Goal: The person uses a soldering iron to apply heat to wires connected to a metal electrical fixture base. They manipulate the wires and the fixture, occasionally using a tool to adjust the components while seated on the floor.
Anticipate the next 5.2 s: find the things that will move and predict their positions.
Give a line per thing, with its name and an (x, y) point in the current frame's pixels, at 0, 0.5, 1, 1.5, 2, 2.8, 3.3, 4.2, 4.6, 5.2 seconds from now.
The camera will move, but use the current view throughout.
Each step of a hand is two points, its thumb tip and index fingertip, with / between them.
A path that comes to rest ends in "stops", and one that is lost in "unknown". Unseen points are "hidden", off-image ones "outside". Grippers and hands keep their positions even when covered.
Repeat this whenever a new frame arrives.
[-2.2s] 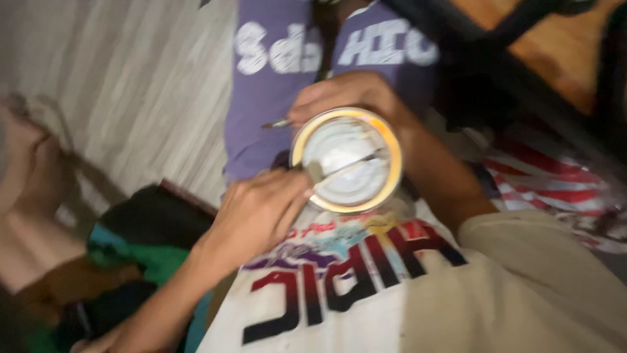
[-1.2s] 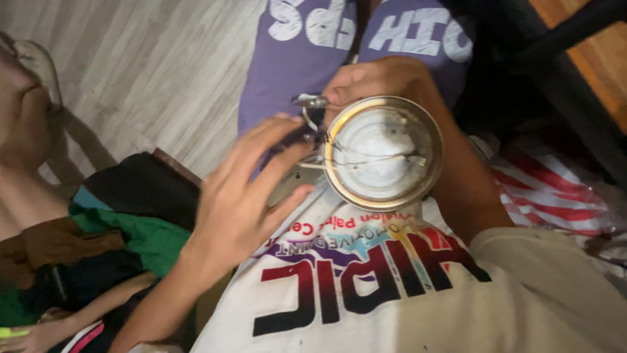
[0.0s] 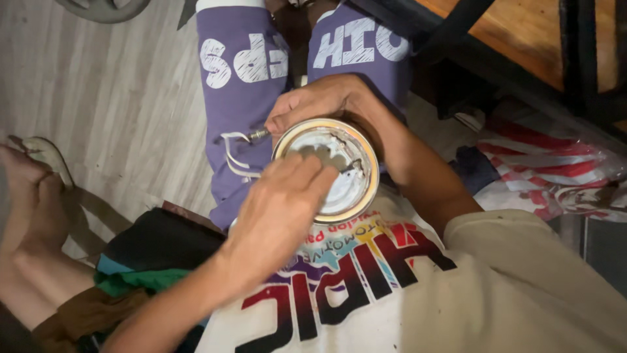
steel kettle body with heating base: (328, 170) (331, 167) (325, 171) (328, 166) (329, 167) (332, 163) (325, 170) (330, 161) (327, 157) (335, 168)
soldering iron: (268, 131) (274, 128) (269, 132) (272, 129) (278, 129) (277, 122) (273, 129) (274, 119) (274, 114) (279, 124)
white wires with connectors: (235, 160) (231, 151) (237, 165) (218, 138) (242, 157) (227, 137) (232, 170) (234, 127) (246, 139) (240, 123)
left hand: (315, 198)/(337, 166) (310, 194)/(331, 172) (308, 212)/(328, 189) (305, 188)/(319, 171) (317, 193)/(335, 173) (305, 186)/(316, 175) (305, 206)/(324, 195) (303, 179)/(323, 159) (312, 196)/(327, 178) (302, 190)/(316, 176)
right hand: (272, 127)/(279, 149) (278, 126)/(276, 138) (275, 126)/(283, 146) (275, 123)/(280, 138) (282, 125)/(286, 139) (277, 122)/(279, 136) (282, 126)/(288, 140) (287, 121)/(276, 128) (284, 110)/(281, 113) (286, 121)/(283, 132)

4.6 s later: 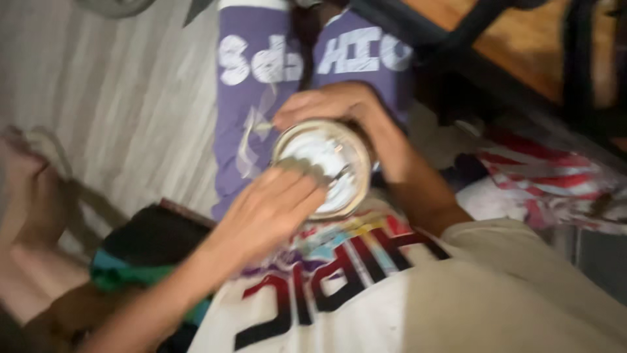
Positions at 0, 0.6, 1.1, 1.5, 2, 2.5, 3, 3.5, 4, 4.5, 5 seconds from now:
steel kettle body with heating base: (323, 168) (331, 178) (306, 190) (323, 183) (319, 186) (322, 188) stops
soldering iron: (273, 125) (277, 135) (255, 147) (263, 144) (250, 146) stops
white wires with connectors: (248, 147) (242, 132) (201, 165) (223, 160) (221, 169) (226, 171) (231, 166) (234, 159) stops
left hand: (310, 204)/(325, 187) (300, 198)/(313, 184) (286, 216)/(302, 196) (295, 203)/(314, 175) (287, 199)/(304, 179) (294, 211)/(310, 191) (304, 203)/(314, 186) (329, 197)/(324, 182) (329, 193)/(320, 184) stops
right hand: (284, 121)/(280, 124) (285, 132)/(282, 142) (269, 144)/(261, 147) (266, 137)/(296, 152) (257, 141)/(287, 156) (257, 140)/(288, 158) (260, 140)/(285, 161) (258, 141)/(286, 160) (259, 140)/(285, 162) (260, 142)/(286, 161) (260, 141)/(282, 164)

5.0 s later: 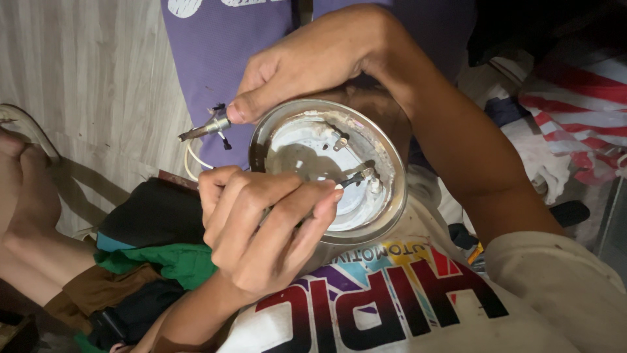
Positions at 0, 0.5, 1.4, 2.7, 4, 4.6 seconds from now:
steel kettle body with heating base: (332, 169) (332, 169) (337, 164) (339, 151) (318, 121) (319, 130)
soldering iron: (227, 122) (226, 124) (236, 118) (235, 103) (224, 81) hidden
white wires with connectors: (193, 162) (192, 160) (207, 158) (195, 151) (158, 88) (147, 116)
left hand: (337, 191)/(319, 185) (337, 190)/(321, 185) (338, 194)/(328, 182) (326, 198)/(322, 172) (281, 124)/(270, 122) (248, 148)/(242, 141)
right hand: (234, 115)/(272, 136) (230, 119)/(276, 136) (242, 114)/(285, 129) (235, 105)/(269, 132) (228, 87)/(262, 104) (242, 80)/(275, 95)

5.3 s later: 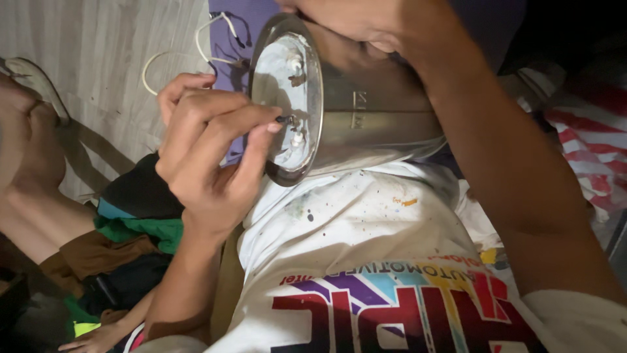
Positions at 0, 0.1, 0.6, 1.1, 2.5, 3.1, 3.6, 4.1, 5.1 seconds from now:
steel kettle body with heating base: (343, 102) (341, 101) (345, 112) (334, 123) (321, 119) (325, 117) (324, 118) (321, 124) (333, 89)
white wires with connectors: (162, 59) (160, 59) (157, 69) (159, 61) (157, 77) (162, 88) (163, 92) (161, 101) (163, 83)
left hand: (275, 118)/(268, 111) (278, 120)/(270, 112) (282, 137)/(271, 132) (267, 155)/(251, 150) (265, 163)/(254, 159) (273, 162)/(261, 161) (274, 162)/(261, 164) (272, 168)/(263, 175) (329, 153)/(347, 126)
right hand: (265, 18)/(299, 42) (266, 14)/(300, 38) outside/(306, 18) outside outside/(279, 10) outside/(305, 34) outside/(296, 33) (301, 2)/(308, 53) outside

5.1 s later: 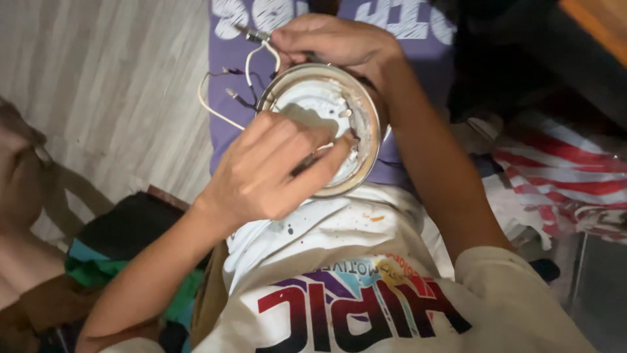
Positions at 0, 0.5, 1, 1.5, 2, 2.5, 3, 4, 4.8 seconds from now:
steel kettle body with heating base: (323, 127) (338, 160) (347, 162) (362, 145) (359, 139) (353, 122) (348, 123) (350, 126) (347, 108)
soldering iron: (274, 41) (260, 96) (237, 107) (444, 83) (425, 138) (424, 109) (413, 100) (409, 114) (422, 139)
white wires with connectors: (208, 103) (299, 97) (314, 68) (331, 88) (349, 108) (352, 93) (339, 87) (334, 78) (299, 126)
left hand: (325, 163)/(339, 139) (371, 181)/(388, 170) (365, 184)/(358, 179) (359, 134)/(360, 126) (355, 114)/(360, 94) (355, 104)/(354, 73) (372, 111)/(374, 35) (371, 102)/(361, 52) (342, 144)/(346, 77)
right hand: (278, 33)/(296, 61) (247, 94)/(271, 116) (232, 92)/(239, 102) (449, 98)/(444, 74) (436, 159)/(436, 135) (429, 127)/(431, 101) (423, 112)/(422, 89) (418, 125)/(421, 98) (434, 139)/(435, 124)

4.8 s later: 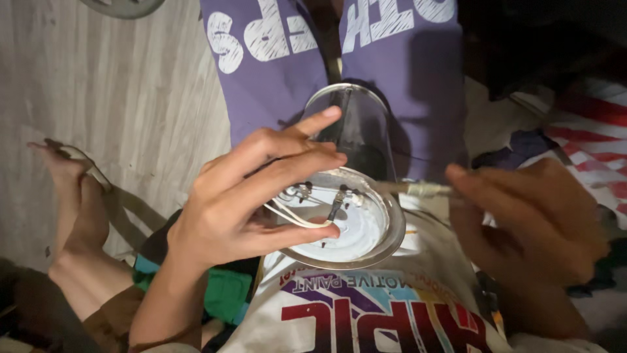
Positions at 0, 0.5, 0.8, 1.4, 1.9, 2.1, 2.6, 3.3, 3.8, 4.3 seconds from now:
steel kettle body with heating base: (343, 186) (343, 185) (342, 187) (343, 188) (348, 193) (324, 141) (350, 209) (355, 219) (343, 223) (330, 228)
soldering iron: (446, 190) (419, 188) (417, 189) (419, 188) (366, 85) (347, 14) hidden hidden hidden hidden
white wires with connectors: (289, 215) (287, 216) (285, 218) (287, 218) (313, 197) (268, 113) (236, 119) (246, 119) (244, 108) (239, 109)
left hand: (342, 224)/(337, 155) (336, 224)/(328, 161) (337, 222)/(328, 161) (338, 224)/(333, 161) (350, 205)/(338, 171) (295, 122)/(279, 109) (273, 116)/(271, 109) (281, 114)/(281, 112) (281, 97)/(285, 100) (279, 105)/(286, 109)
right hand: (461, 187)/(460, 175) (432, 180)/(432, 171) (429, 182)/(431, 171) (430, 181)/(435, 169) (390, 82)/(385, 74) (351, 70)/(354, 61) (376, 124)/(371, 111) (393, 155)/(387, 139) (403, 165)/(396, 144) (399, 158)/(380, 134)

